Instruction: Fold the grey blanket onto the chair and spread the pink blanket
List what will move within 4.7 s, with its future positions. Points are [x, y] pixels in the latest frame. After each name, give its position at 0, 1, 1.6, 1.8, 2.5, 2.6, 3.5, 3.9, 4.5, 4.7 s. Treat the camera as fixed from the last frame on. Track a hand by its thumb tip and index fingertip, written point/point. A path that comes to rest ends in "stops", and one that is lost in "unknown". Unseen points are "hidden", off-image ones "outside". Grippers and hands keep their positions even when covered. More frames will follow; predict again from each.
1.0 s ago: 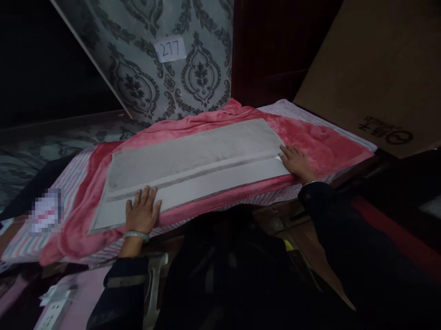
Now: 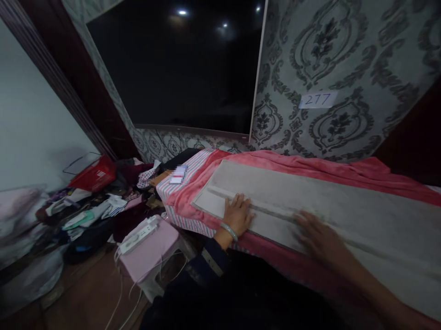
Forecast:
left hand: [251, 214]/[249, 200] [226, 212]/[224, 196] [222, 207]/[222, 195] [227, 206]/[226, 195] [248, 219]/[253, 203] [248, 219]/[253, 203] [280, 246]/[290, 227] [280, 246]/[289, 227] [295, 224]/[307, 218] [321, 227]/[335, 221]
right hand: [301, 237]/[291, 218] [223, 177]/[220, 171] [226, 173]/[225, 167] [234, 195]/[228, 186] [249, 172]/[246, 167] [249, 170]/[247, 165] [271, 188]/[265, 179] [273, 176]/[269, 169] [299, 241]/[286, 222] [298, 238]/[286, 222]

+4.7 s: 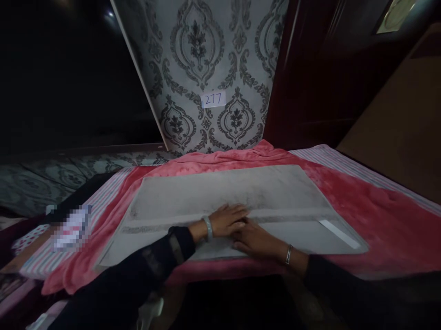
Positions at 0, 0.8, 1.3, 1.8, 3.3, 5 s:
left hand: [243, 226]/[252, 213] [237, 176]/[237, 170] [262, 203]/[270, 195] [260, 178]/[262, 169] [297, 188]/[303, 181] [183, 241]/[182, 223]
right hand: [230, 247]/[218, 234] [230, 245]/[217, 230] [254, 243]/[241, 226] [256, 243]/[240, 224] [299, 215]/[287, 204] unknown

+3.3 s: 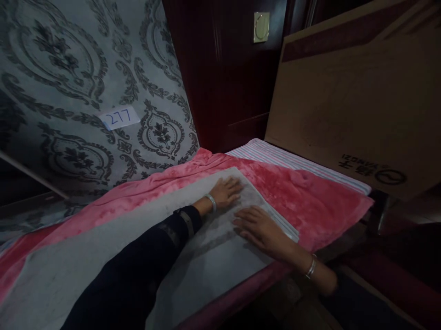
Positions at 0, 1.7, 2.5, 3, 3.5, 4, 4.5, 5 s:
grey blanket: [169, 247] [169, 247] [169, 247] [169, 247] [187, 238] [201, 230] [205, 231] [203, 236]
left hand: [238, 196]/[242, 186] outside/[99, 313] outside outside unknown

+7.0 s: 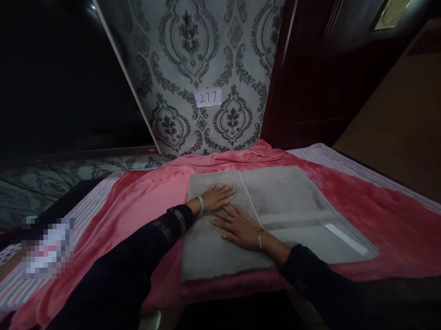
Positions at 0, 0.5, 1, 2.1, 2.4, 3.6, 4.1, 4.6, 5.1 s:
grey blanket: [260, 217] [260, 217] [260, 217] [260, 217] [260, 217] [252, 212] [226, 212] [233, 217] [233, 216]
left hand: [230, 202]/[236, 193] [238, 190]/[241, 177] [232, 193]/[237, 185] [213, 199]/[216, 190] [225, 213]/[227, 197] [243, 230]/[247, 214] [217, 194]/[222, 196] [225, 200]/[224, 195] [219, 198]/[218, 199]
right hand: [220, 237]/[210, 222] [222, 261]/[207, 240] [231, 280]/[212, 252] [222, 262]/[214, 236] [239, 250]/[232, 229] [329, 204]/[328, 207] [225, 227]/[216, 213] [231, 258]/[220, 229] [223, 261]/[210, 251]

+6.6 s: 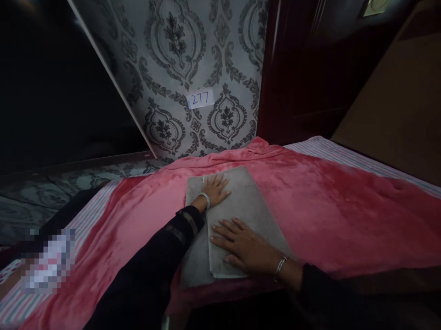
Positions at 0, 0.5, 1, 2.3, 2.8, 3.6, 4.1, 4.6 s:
left hand: [230, 193]/[228, 180] [230, 181]/[230, 172] [245, 186]/[249, 178] [217, 190]/[221, 181] [244, 186]/[247, 177] [241, 190]/[237, 179] [224, 225]/[227, 210] [223, 244]/[223, 222]
right hand: [223, 263]/[209, 240] [232, 226]/[222, 211] [229, 237]/[215, 220] [212, 299]/[195, 269] [236, 245]/[224, 220] [241, 302]/[225, 261] [229, 290]/[217, 258] [229, 291]/[219, 262]

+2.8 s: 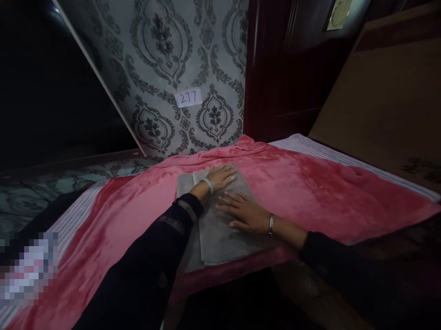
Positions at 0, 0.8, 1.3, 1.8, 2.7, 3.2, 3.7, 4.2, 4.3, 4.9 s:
left hand: [232, 180]/[235, 171] [230, 184]/[225, 174] [214, 217]/[217, 203] [214, 234]/[213, 214] [207, 240]/[205, 219] [195, 182]/[192, 177] [197, 181]/[195, 171] [218, 185]/[214, 175] [217, 184]/[212, 175] [236, 179]/[239, 176]
right hand: [225, 232]/[213, 211] [231, 282]/[215, 247] [220, 273]/[208, 246] [220, 275]/[210, 250] [221, 252]/[213, 241] [216, 251]/[206, 235] [209, 259]/[194, 242] [208, 267]/[193, 248] [208, 272]/[193, 252] [238, 216]/[229, 205]

